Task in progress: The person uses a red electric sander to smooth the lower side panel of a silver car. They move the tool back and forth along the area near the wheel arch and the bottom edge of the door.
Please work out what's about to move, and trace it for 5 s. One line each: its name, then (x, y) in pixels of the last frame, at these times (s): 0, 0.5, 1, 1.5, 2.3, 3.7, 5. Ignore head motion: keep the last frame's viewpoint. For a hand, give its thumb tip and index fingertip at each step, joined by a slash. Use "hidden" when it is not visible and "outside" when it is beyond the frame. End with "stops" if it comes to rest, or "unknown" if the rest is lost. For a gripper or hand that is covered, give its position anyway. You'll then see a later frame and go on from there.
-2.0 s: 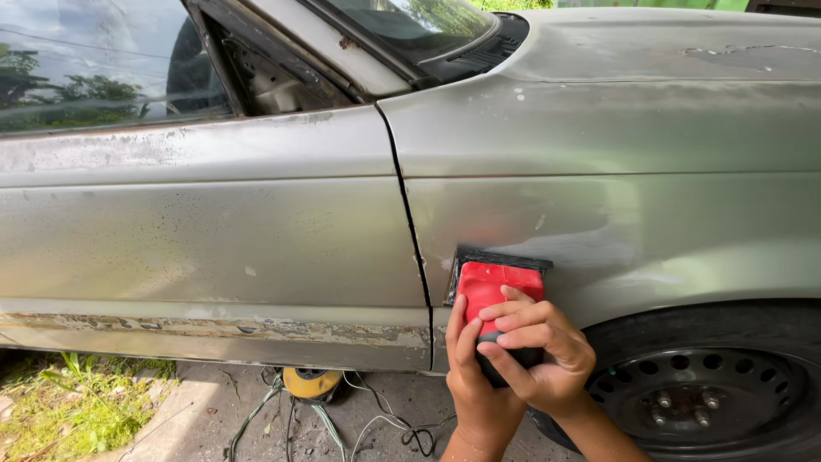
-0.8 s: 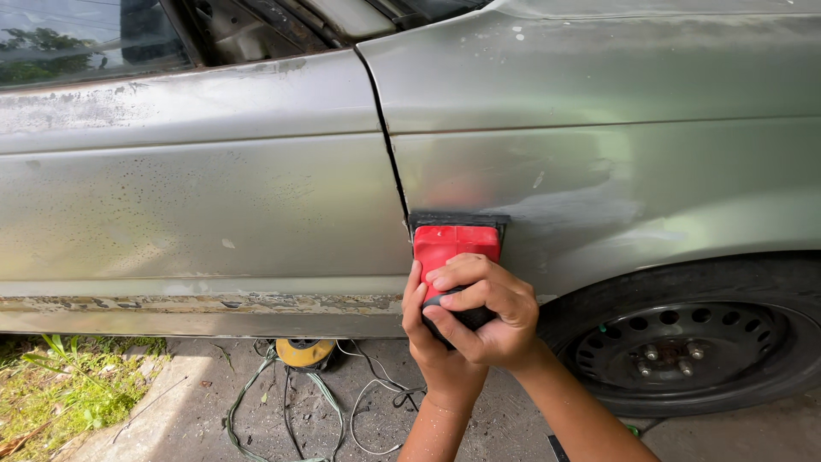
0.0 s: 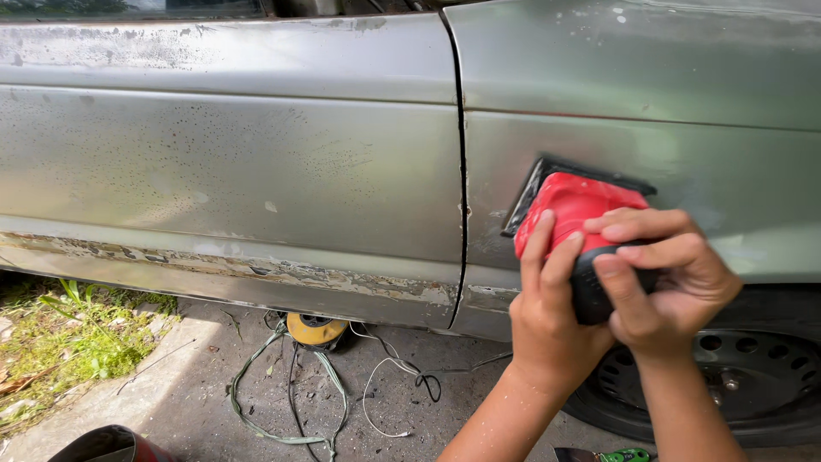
red electric sander: (584, 231) (490, 233) (495, 264) (490, 280) (494, 273) (489, 270) (463, 253)
left hand: (620, 293)/(574, 238) (526, 275)/(470, 242) (523, 309)/(484, 282) (515, 325)/(477, 299) (518, 319)/(481, 291) (514, 318)/(481, 288) (486, 295)/(450, 268)
right hand: (608, 254)/(628, 264) (499, 247)/(520, 256) (518, 284)/(539, 297) (496, 307)/(516, 321) (496, 298)/(516, 315) (497, 295)/(516, 313) (473, 264)/(490, 292)

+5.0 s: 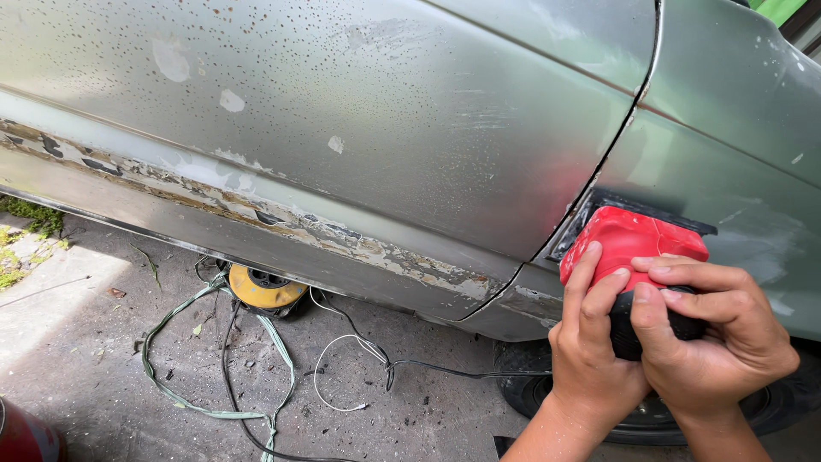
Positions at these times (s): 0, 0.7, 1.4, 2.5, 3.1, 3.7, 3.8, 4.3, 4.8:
red electric sander: (635, 262) (605, 297) (611, 281) (680, 292) outside (785, 307) (802, 314) (703, 320) outside
left hand: (651, 314)/(617, 275) (604, 345)/(582, 311) (614, 329)/(588, 297) (666, 331)/(652, 310) outside (725, 343)/(708, 301) (748, 363)/(745, 315) (644, 355)/(646, 327) outside
right hand: (648, 277)/(672, 314) (602, 320)/(618, 347) (610, 302)/(628, 332) (685, 326)/(711, 343) outside (795, 360)/(800, 338) (809, 374)/(809, 348) (729, 391)/(725, 357) outside

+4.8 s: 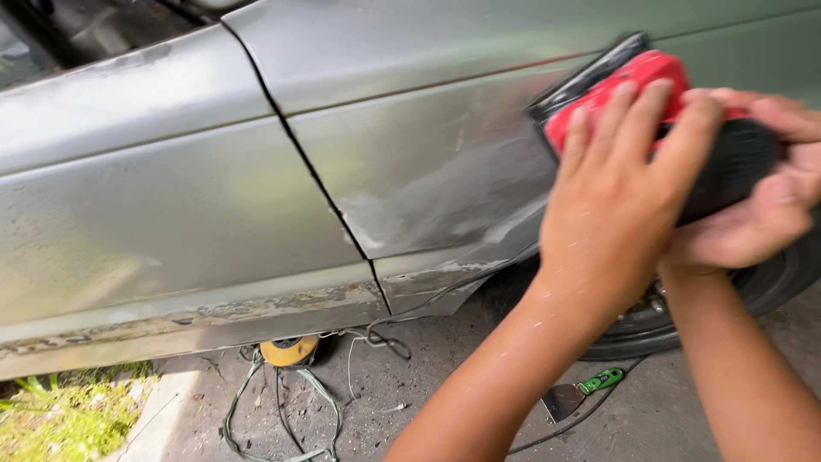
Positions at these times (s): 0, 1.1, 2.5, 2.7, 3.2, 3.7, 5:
red electric sander: (652, 128) (534, 180) (414, 305) (391, 310) (395, 307) (382, 312) (364, 317)
left hand: (691, 170)/(699, 106) (586, 228)/(577, 177) (441, 341)/(400, 327) (421, 338)/(369, 319) (401, 350)/(385, 327) (400, 341)/(364, 322) (385, 344)/(341, 303)
right hand: (774, 187)/(759, 119) (605, 237)/(615, 188) (403, 362)/(399, 338) (374, 357)/(377, 332) (391, 358)/(392, 339) (369, 349)/(376, 334) (372, 289)/(375, 287)

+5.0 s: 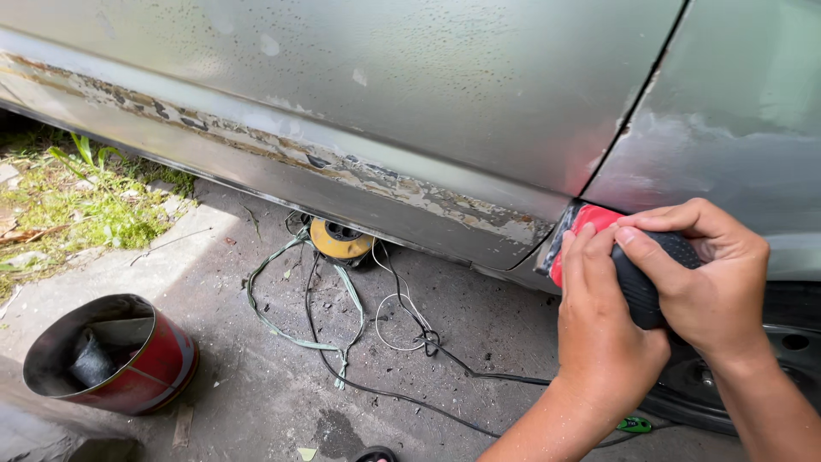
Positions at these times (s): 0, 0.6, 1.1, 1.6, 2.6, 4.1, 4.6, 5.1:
red electric sander: (613, 255) (613, 255) (607, 253) (623, 275) (640, 266) (611, 270) (617, 272) (602, 270)
left hand: (646, 297)/(617, 227) (648, 317)/(614, 229) (640, 313)/(607, 228) (663, 332)/(621, 275) (672, 321)/(631, 270) (614, 320)/(588, 289) (611, 318)/(591, 292) (596, 314)/(580, 291)
right hand: (625, 230)/(636, 229) (640, 227)/(656, 231) (636, 223)/(648, 229) (632, 279)/(643, 281) (631, 271)/(646, 278) (582, 300)/(605, 307) (588, 301)/(608, 310) (575, 303)/(596, 309)

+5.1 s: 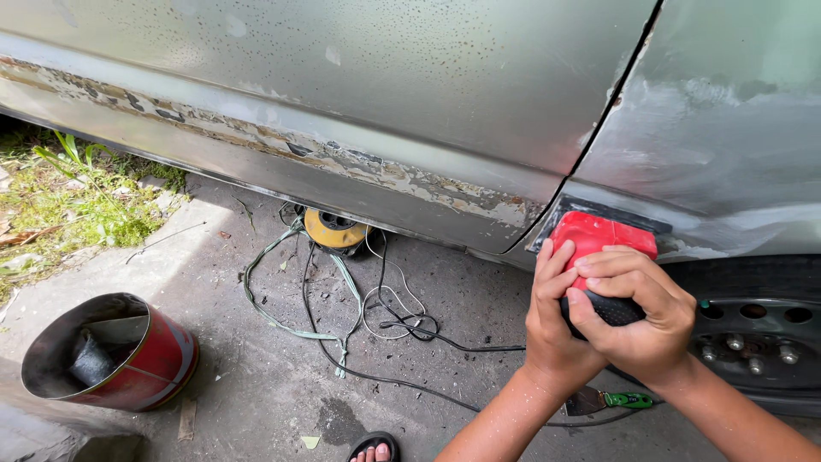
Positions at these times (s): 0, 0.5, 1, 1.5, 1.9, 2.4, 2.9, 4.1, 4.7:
red electric sander: (602, 253) (606, 262) (599, 260) (602, 271) (604, 273) (622, 267) (618, 267) (630, 260) (608, 253)
left hand: (595, 299)/(578, 276) (605, 310)/(580, 285) (587, 305)/(569, 284) (582, 312)/(569, 294) (581, 310)/(568, 298) (606, 308)/(588, 290) (630, 321)/(592, 280) (635, 307)/(612, 271) (614, 304)/(584, 272)
right hand: (574, 289)/(595, 294) (575, 301)/(595, 303) (563, 297)/(586, 299) (562, 308)/(585, 315) (564, 311)/(586, 315) (584, 305)/(609, 309) (587, 295)/(608, 296) (613, 280)/(636, 291) (583, 282)/(606, 289)

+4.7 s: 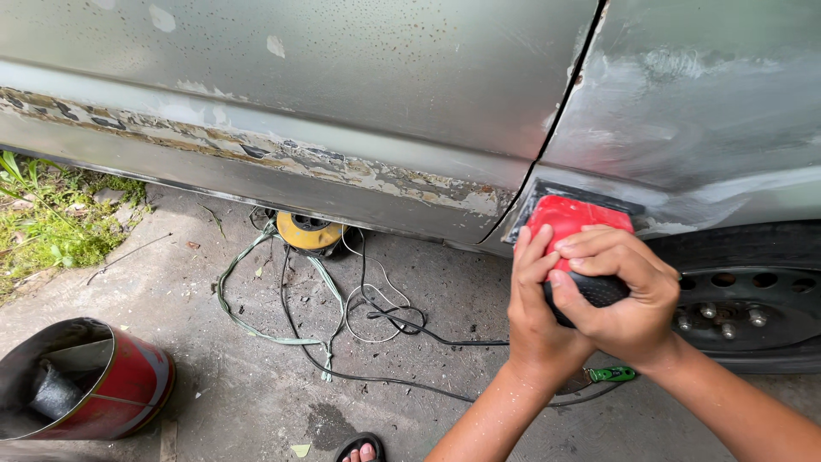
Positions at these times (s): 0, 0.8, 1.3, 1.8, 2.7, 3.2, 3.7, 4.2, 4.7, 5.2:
red electric sander: (580, 239) (590, 249) (560, 257) (662, 276) (592, 258) (673, 265) (614, 245) (689, 273) (601, 256) (573, 246)
left hand: (589, 290)/(557, 260) (593, 296)/(567, 271) (545, 297)/(531, 283) (674, 328)/(637, 290) (583, 296)/(559, 275) (677, 319)/(646, 281) (596, 289)/(572, 264) (659, 335)/(639, 269) (576, 314)/(558, 256) (544, 292)/(543, 264)
right hand: (557, 270)/(580, 276) (567, 284)/(586, 289) (523, 298)/(541, 298) (634, 306)/(655, 306) (559, 286)/(584, 293) (645, 295)/(665, 296) (578, 282)/(596, 281) (676, 292)/(687, 289) (596, 281)/(606, 280) (577, 284)/(580, 282)

